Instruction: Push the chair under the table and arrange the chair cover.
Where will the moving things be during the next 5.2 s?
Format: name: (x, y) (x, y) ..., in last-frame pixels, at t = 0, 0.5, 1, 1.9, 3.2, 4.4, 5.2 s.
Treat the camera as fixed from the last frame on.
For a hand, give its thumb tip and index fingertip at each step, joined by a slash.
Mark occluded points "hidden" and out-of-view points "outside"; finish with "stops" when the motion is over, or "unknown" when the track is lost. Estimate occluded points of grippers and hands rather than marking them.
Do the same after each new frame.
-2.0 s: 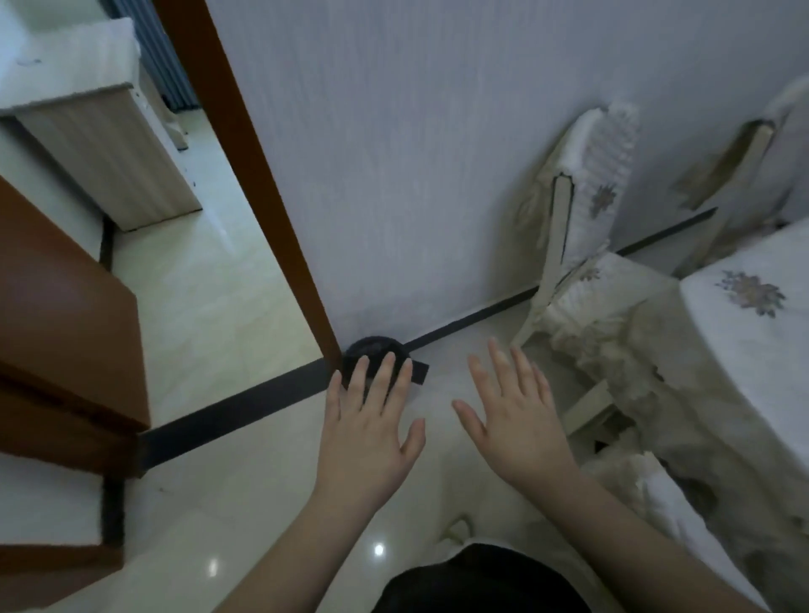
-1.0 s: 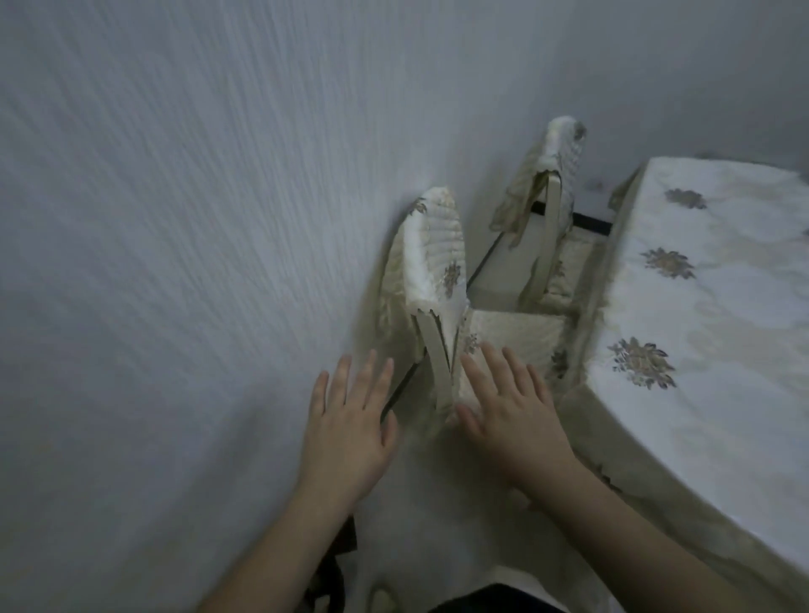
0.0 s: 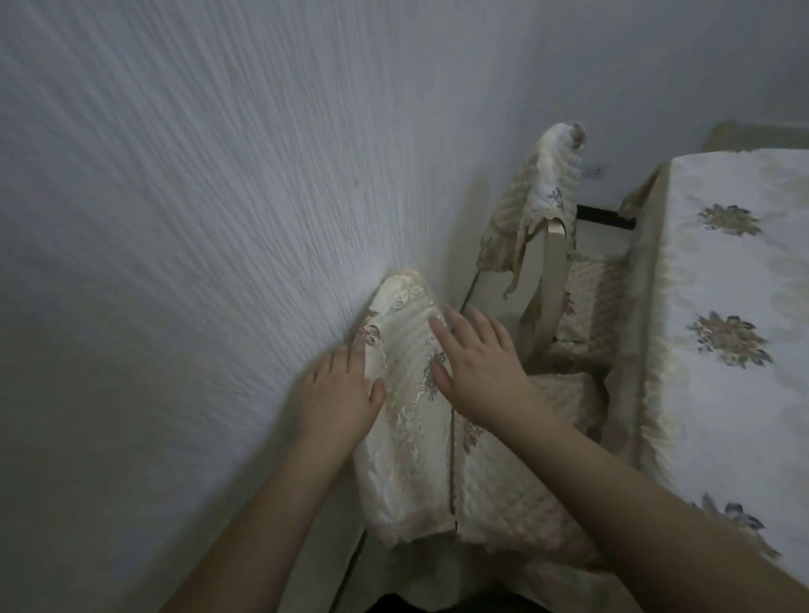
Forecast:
chair with cream quilted floral cover: (426, 386) (422, 395) (432, 392) (496, 366) (502, 353) (524, 345) (535, 341)
left hand: (380, 379)/(357, 343) (388, 374)/(349, 332) (391, 365)/(362, 327) (477, 329)/(458, 289) (486, 298)/(484, 282) (514, 295)/(505, 276) (524, 299)/(519, 276)
right hand: (432, 360)/(437, 319) (386, 334)/(362, 307) (397, 328)/(376, 307) (486, 294)/(468, 279) (442, 392)/(475, 341) (469, 390)/(503, 333) (485, 394)/(514, 336)

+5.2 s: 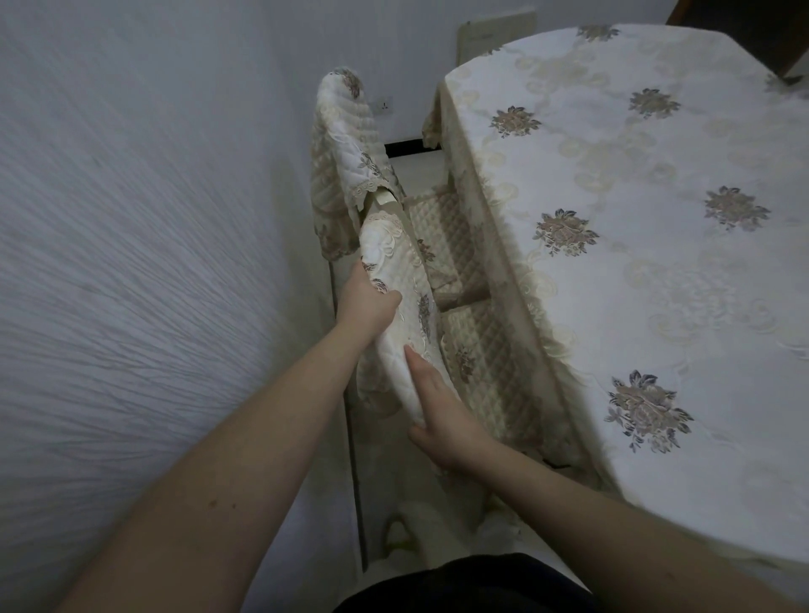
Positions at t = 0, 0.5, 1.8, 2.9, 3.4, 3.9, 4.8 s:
left hand: (396, 293)/(377, 269) (394, 292)/(376, 269) (455, 371)/(441, 329) outside outside outside outside
right hand: (412, 423)/(409, 346) (403, 417)/(407, 342) (544, 461)/(554, 403) outside outside unknown

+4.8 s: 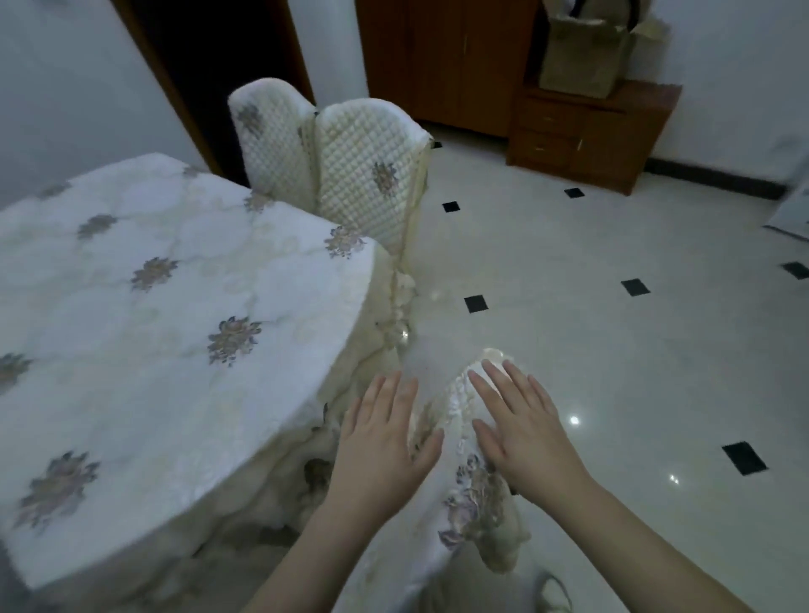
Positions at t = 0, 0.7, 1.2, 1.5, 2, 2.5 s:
chair with cream quilted floral cover: (445, 512) (435, 496) (431, 477) (428, 471) (412, 485) (417, 467)
left hand: (438, 429)/(412, 375) (443, 577)/(400, 550) (440, 551)/(394, 562) (430, 542)/(393, 526) (399, 558)/(366, 540) (401, 542)/(368, 530)
right hand: (478, 419)/(474, 379) (486, 449)/(456, 407) (486, 434)/(463, 401) (489, 420)/(462, 388) (464, 429)/(444, 400) (466, 417)/(444, 389)

